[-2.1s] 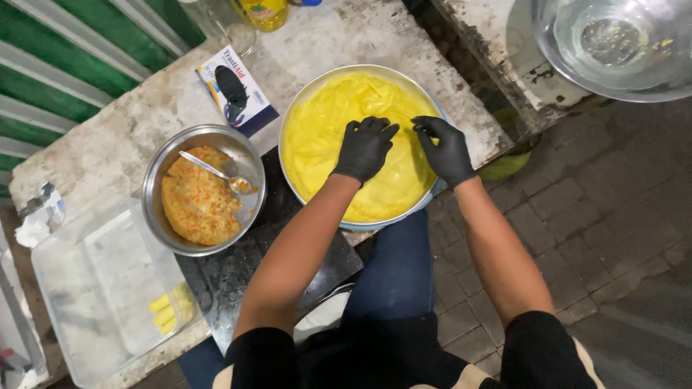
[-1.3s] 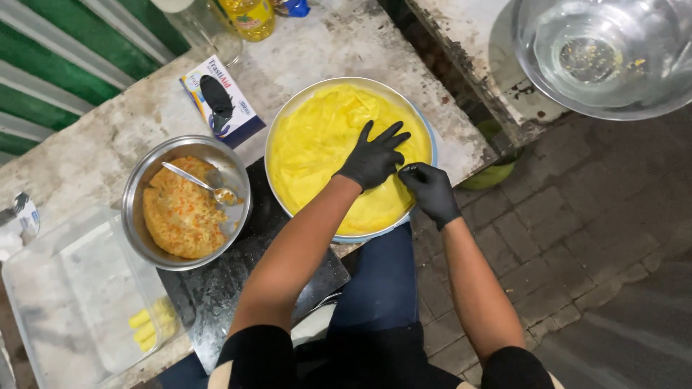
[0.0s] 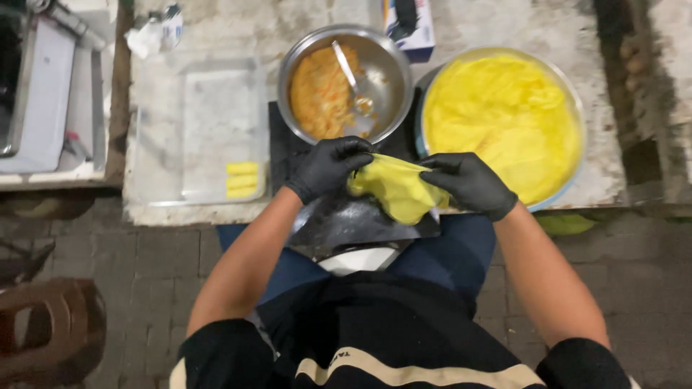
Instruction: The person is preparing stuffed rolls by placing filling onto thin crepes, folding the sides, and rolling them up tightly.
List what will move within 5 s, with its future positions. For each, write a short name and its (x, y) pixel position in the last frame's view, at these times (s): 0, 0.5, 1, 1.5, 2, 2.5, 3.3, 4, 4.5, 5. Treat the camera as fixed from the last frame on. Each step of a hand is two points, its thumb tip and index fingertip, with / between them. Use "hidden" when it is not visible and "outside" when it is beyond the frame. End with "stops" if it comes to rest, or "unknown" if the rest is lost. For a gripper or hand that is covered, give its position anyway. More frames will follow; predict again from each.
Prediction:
thin yellow crepe: (398, 187) (348, 223) (342, 222) (338, 202) (341, 197) stops
lump of orange filling: hidden hidden hidden hidden hidden hidden (341, 135) (341, 134) (341, 134) (360, 143)
left hand: (373, 156)/(374, 151) (316, 203)/(318, 198) (311, 209)/(312, 203) (313, 167)/(312, 171) (321, 159)/(318, 162) (331, 205)/(332, 184) (316, 208)/(310, 183) (319, 208)/(313, 185) (318, 208)/(312, 184) (309, 203)/(306, 184)
right hand: (422, 178)/(418, 166) (360, 212)/(358, 209) (358, 213)/(354, 211) (347, 175)/(346, 171) (356, 161)/(357, 158) (366, 189)/(359, 177) (343, 156)/(323, 124) (341, 156)/(338, 132) (342, 140)/(339, 130) (359, 147)/(358, 133)

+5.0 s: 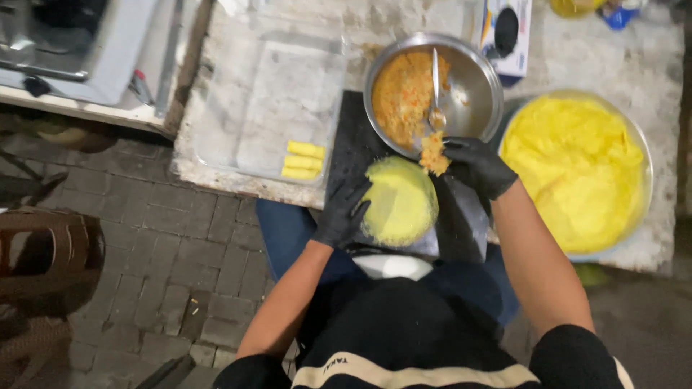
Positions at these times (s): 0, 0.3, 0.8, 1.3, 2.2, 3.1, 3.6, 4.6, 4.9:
lump of orange filling: (434, 155) (401, 219) (397, 224) (397, 227) (400, 229) (392, 226) stops
left hand: (370, 202)/(372, 184) (396, 223)/(405, 210) (391, 229)/(395, 221) (404, 231)/(401, 217) (406, 240)/(405, 215) (388, 233)/(389, 216) (385, 233)/(385, 213) (383, 228)/(381, 220) (373, 226)/(376, 217)
right hand: (433, 159)/(433, 144) (398, 221)/(395, 215) (404, 224)/(397, 213) (401, 233)/(401, 223) (407, 234)/(411, 228) (457, 139)/(471, 120) (429, 204)/(432, 192) (407, 231)/(409, 228) (412, 232)/(413, 228)

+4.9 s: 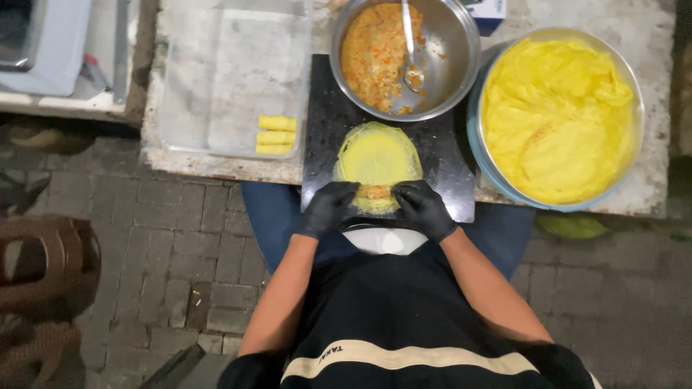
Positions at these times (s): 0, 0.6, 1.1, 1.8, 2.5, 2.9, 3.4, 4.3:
left hand: (356, 194)/(358, 185) (372, 216)/(368, 200) (376, 204)/(368, 203) (368, 170)/(366, 164) (375, 189)/(379, 176) (367, 190)/(370, 173) (352, 192)/(347, 166) (356, 180)/(356, 181)
right hand: (395, 196)/(396, 192) (402, 204)/(403, 195) (380, 208)/(387, 202) (390, 173)/(391, 169) (380, 189)/(378, 175) (391, 192)/(386, 178) (403, 195)/(404, 175) (384, 185)/(380, 181)

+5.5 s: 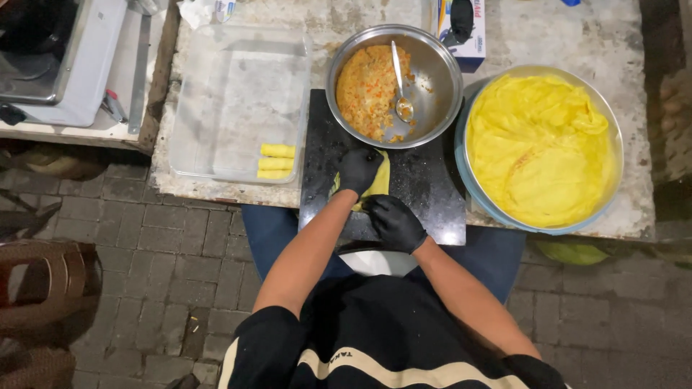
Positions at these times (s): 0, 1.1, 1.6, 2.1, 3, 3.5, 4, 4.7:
left hand: (380, 156)/(377, 159) (375, 180)/(368, 178) (363, 173)/(352, 162) (336, 215)/(335, 198) (362, 209)/(362, 207) (363, 214)/(363, 213) (362, 202)/(369, 193) (363, 210)/(362, 202)
right hand: (366, 214)/(364, 208) (368, 216)/(362, 207) (369, 216)/(362, 210) (367, 215)/(362, 201) (379, 200)/(378, 190) (365, 192)/(363, 175) (371, 209)/(369, 191) (375, 171)/(374, 160)

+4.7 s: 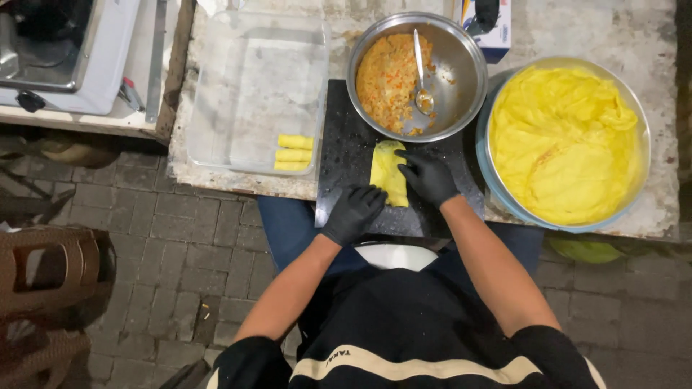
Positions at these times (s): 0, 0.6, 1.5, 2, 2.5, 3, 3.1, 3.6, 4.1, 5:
thin yellow crepe: (388, 174) (388, 174) (392, 163) (392, 167) (391, 162) (393, 159) (391, 158) (394, 157) (396, 153) (395, 147)
left hand: (385, 205)/(385, 197) (385, 203)/(389, 198) (389, 182)/(391, 169) (385, 193)/(379, 175) (383, 170)/(379, 164) (387, 177)/(387, 167) (387, 174)/(387, 164) (389, 151)/(382, 148) (389, 176)/(389, 156) (386, 151)/(381, 137)
right hand: (398, 166)/(398, 154) (399, 161)/(402, 155) (394, 185)/(397, 178) (389, 195)/(408, 177) (399, 172)/(400, 168) (392, 183)/(393, 171) (395, 179)/(396, 169) (407, 155)/(409, 150) (396, 167)/(400, 154) (392, 168)/(407, 141)

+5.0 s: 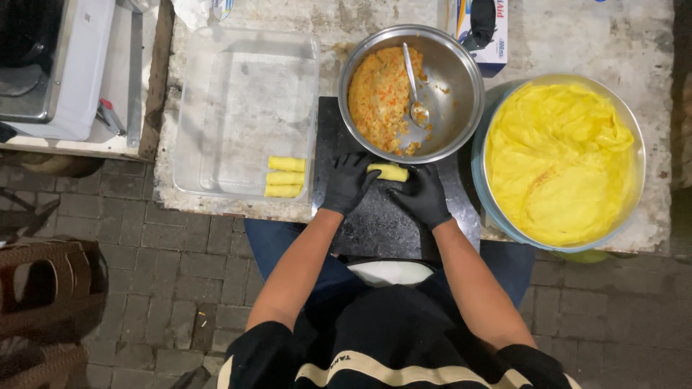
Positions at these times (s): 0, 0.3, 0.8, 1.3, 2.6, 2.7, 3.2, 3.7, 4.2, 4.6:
thin yellow crepe: (388, 172) (389, 172) (388, 168) (386, 168) (284, 139) (286, 142) (291, 152) stops
steel bowl of filling with spoon: (411, 94) (412, 73) stops
left hand: (379, 172)/(374, 157) (383, 182)/(381, 161) (377, 170)/(377, 158) (388, 169)/(381, 154) (273, 149)/(276, 130) (271, 151)/(279, 134) (279, 152)/(281, 146) (277, 152)/(280, 142) (404, 165)/(398, 156) (525, 201)/(527, 194)
right hand: (386, 191)/(400, 164) (384, 186)/(396, 161) (399, 169)/(402, 164) (382, 178)/(389, 161) (305, 148)/(294, 129) (304, 152)/(295, 134) (303, 157)/(301, 144) (286, 157)/(291, 150) (522, 213)/(531, 197) (600, 243)/(632, 220)

